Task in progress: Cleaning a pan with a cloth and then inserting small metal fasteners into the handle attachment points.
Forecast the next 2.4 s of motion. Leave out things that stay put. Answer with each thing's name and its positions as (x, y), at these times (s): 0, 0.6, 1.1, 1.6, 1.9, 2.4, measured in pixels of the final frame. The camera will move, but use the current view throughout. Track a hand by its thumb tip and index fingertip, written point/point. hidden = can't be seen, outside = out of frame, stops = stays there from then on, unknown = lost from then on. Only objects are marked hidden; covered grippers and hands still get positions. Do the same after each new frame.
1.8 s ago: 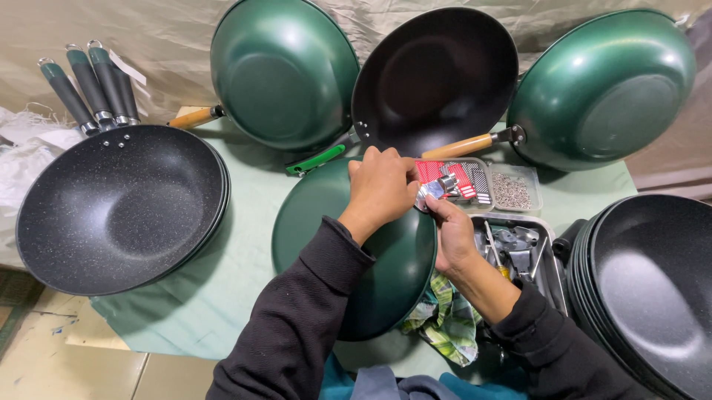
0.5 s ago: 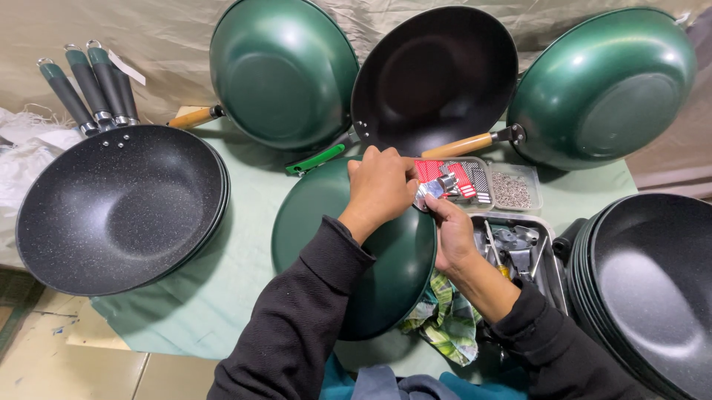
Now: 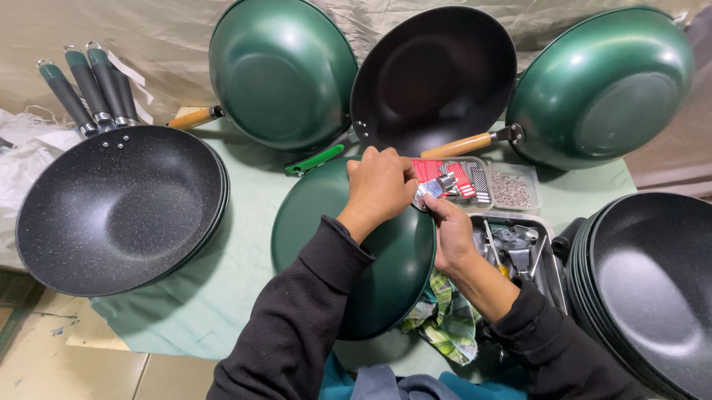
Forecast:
shiny metal handle bracket: (434, 188) (433, 188) (433, 187) (428, 185) (427, 183) (419, 171)
left hand: (411, 182)/(407, 187) (408, 180)/(407, 185) (409, 179)/(406, 186) (402, 175)/(401, 179) (403, 178)/(401, 180) (395, 166)/(397, 168)
right hand: (425, 197)/(424, 207) (426, 197)/(426, 207) (425, 198)/(426, 208) (418, 204)/(419, 206) (418, 201)/(417, 205) (409, 189)/(398, 179)

